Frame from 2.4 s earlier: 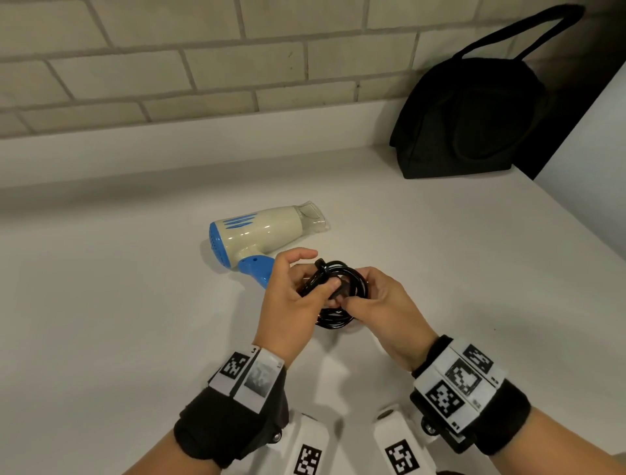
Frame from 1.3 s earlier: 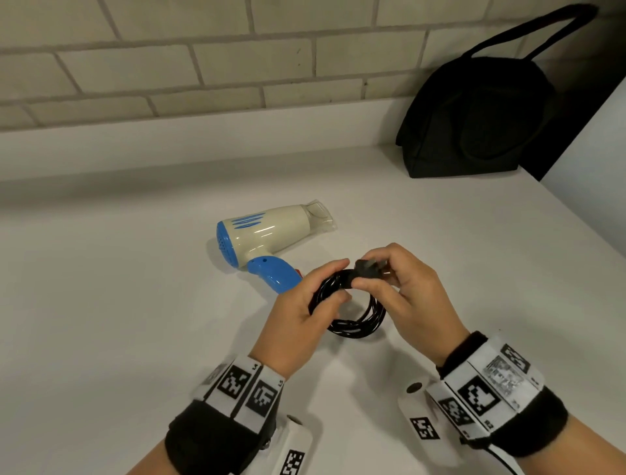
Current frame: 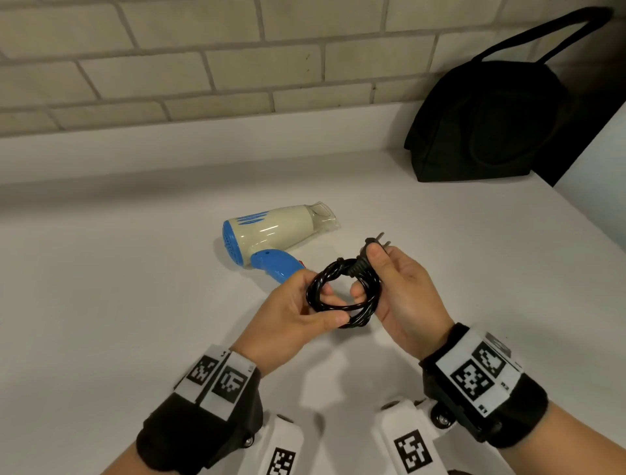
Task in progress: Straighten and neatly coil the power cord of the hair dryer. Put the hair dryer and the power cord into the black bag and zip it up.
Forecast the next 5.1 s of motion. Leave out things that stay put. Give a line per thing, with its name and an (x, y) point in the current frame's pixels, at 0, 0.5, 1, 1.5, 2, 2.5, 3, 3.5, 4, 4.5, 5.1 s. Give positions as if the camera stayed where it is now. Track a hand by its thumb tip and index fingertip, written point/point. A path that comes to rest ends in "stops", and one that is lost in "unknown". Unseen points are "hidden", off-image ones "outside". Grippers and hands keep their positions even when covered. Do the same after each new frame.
coiled black power cord: (343, 292) (333, 315) (325, 319) (319, 320) stops
black zippered bag: (485, 120) (485, 120) (485, 120) (485, 120) (481, 121) (484, 136) (445, 228) (449, 237) (435, 232) (453, 225) (447, 236)
left hand: (346, 316)/(334, 293) (323, 322)/(323, 301) (323, 310)/(319, 288) (303, 306)/(304, 277) (252, 285)/(259, 278) (280, 282)/(283, 274) (433, 268)/(441, 226) (460, 256)/(477, 217) (445, 236)/(484, 215) (440, 228)/(490, 214) (470, 191)/(471, 170)
right hand: (367, 244)/(360, 256) (351, 276)/(349, 289) (340, 324)/(341, 306) (430, 230)/(418, 219) (511, 121)/(510, 99) (560, 83)/(552, 75) (479, 221)/(459, 206) (538, 225)/(515, 210) (531, 210)/(518, 208) (545, 145)/(560, 170) (495, 185)/(477, 193)

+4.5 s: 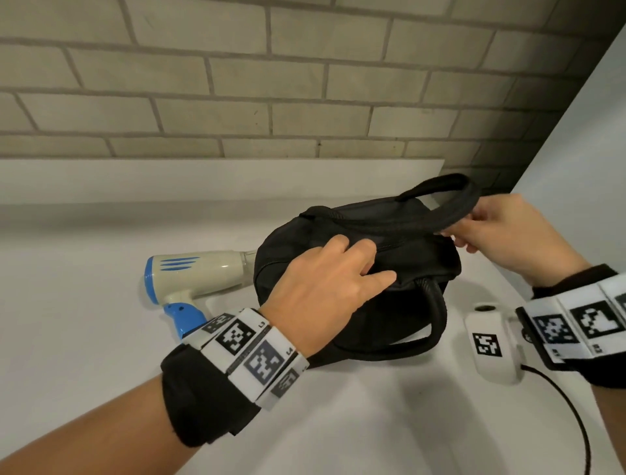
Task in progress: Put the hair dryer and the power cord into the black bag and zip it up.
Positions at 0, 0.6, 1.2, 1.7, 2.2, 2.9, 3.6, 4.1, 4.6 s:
black zippered bag: (360, 281) (359, 290) (358, 292) (356, 294) (356, 294) (367, 289) (357, 288) stops
left hand: (341, 285)/(386, 274) (373, 250)/(378, 230) (387, 260)/(366, 244) (390, 260)/(378, 241) (367, 244)/(375, 238) (267, 302)/(269, 301) (306, 217)/(332, 194) (213, 242)/(207, 248) (217, 306)/(195, 317)
right hand: (433, 214)/(446, 236) (394, 246)/(384, 251) (378, 256)/(381, 260) (387, 257)/(383, 258) (383, 255)/(380, 254) (419, 228)/(428, 237) (409, 343)/(423, 326) unknown

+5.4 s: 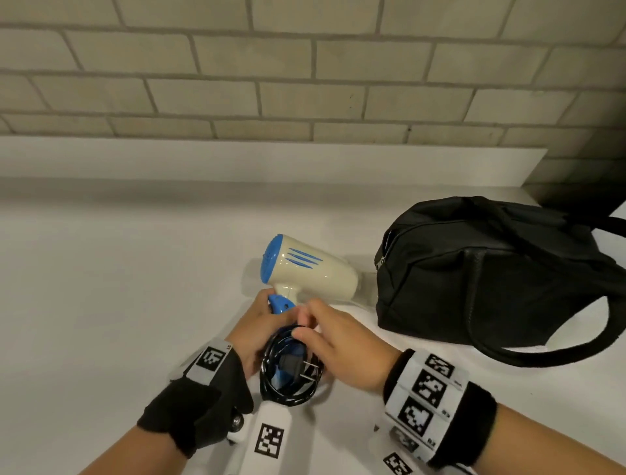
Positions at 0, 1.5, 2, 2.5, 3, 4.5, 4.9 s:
cream and blue hair dryer: (309, 273) hidden (622, 150) (624, 154) outside (464, 266) (442, 265)
coiled black power cord: (291, 365) (443, 370) (497, 327) (534, 298) (560, 278) (504, 322) (493, 322)
black zippered bag: (479, 272) (479, 272) (465, 291) (455, 304) (447, 315) (463, 287) (457, 293)
left hand: (302, 313)/(297, 300) (378, 277)/(379, 250) unknown
right hand: (292, 325)/(302, 329) (394, 399)/(390, 283) unknown

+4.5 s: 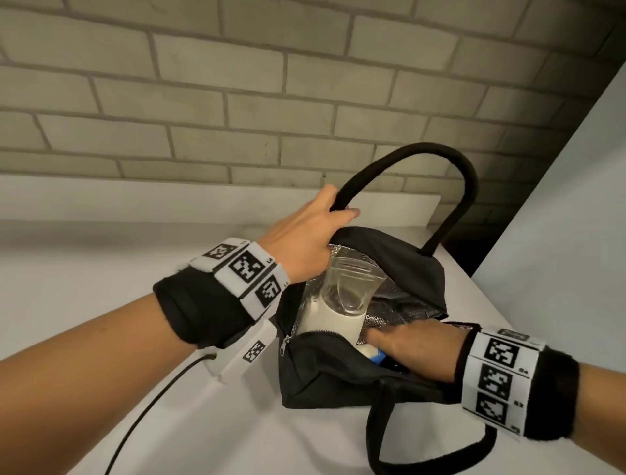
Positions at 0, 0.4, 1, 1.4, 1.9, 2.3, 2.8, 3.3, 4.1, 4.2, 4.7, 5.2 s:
cream and blue hair dryer: (334, 316) (319, 316) (291, 277) (291, 277) (291, 277) (291, 277) (291, 277) (291, 277) (291, 277) (291, 277) hidden hidden
black zippered bag: (362, 328) (358, 334) (365, 332) (369, 335) (348, 328) (346, 331) (338, 335) (322, 332) (321, 334) (319, 333) (316, 327) (299, 332)
left hand: (338, 239)/(362, 204) (343, 251)/(376, 228) (410, 351)/(351, 354) (323, 348)/(319, 328) (301, 333)/(290, 293) (315, 356)/(296, 287) (311, 355)/(294, 288) (260, 356)/(285, 292) (252, 360)/(261, 310) (235, 362)/(252, 320) (223, 334)/(235, 328) (224, 334)/(232, 338)
right hand: (391, 359)/(371, 341) (384, 370)/(359, 350) (459, 339)/(435, 347) (483, 354)/(475, 355) (422, 342)/(420, 296) (413, 296)/(400, 265) (422, 328)/(377, 312) (396, 367)/(411, 349) (429, 333)/(407, 345) (435, 326)/(419, 341) (358, 319)/(336, 265) (225, 346)/(212, 281)

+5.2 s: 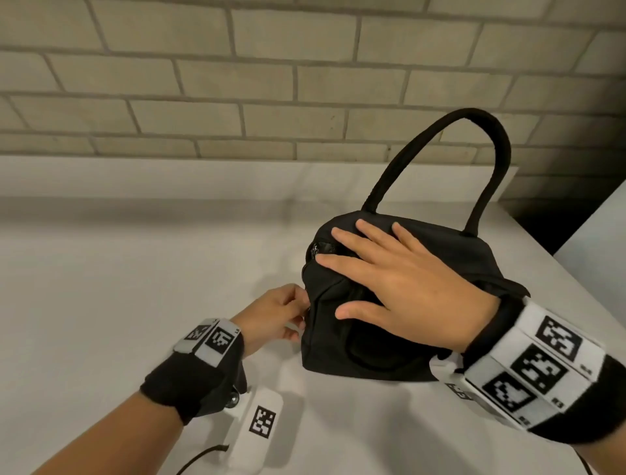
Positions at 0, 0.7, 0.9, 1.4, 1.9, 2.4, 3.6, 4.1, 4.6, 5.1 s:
black zippered bag: (401, 299) (388, 295) (388, 299) (380, 303) (387, 306) (388, 306) (406, 305) (410, 301) (412, 296) (436, 293)
left hand: (311, 301)/(315, 306) (303, 255)/(293, 273) (295, 260)/(289, 278) (276, 250)/(291, 258) (308, 284)/(308, 271) (336, 279)/(337, 254) (320, 292)/(327, 291) (468, 339)/(473, 283) (475, 261)/(473, 257) (487, 271)/(482, 251)
right hand: (332, 308)/(312, 248) (288, 261)/(301, 260) (279, 267)/(294, 255) (281, 254)/(299, 265) (300, 244)/(314, 257) (339, 240)/(353, 258) (473, 219)/(483, 236) (503, 234)/(513, 250) (523, 275)/(529, 291) (511, 304)/(523, 263)

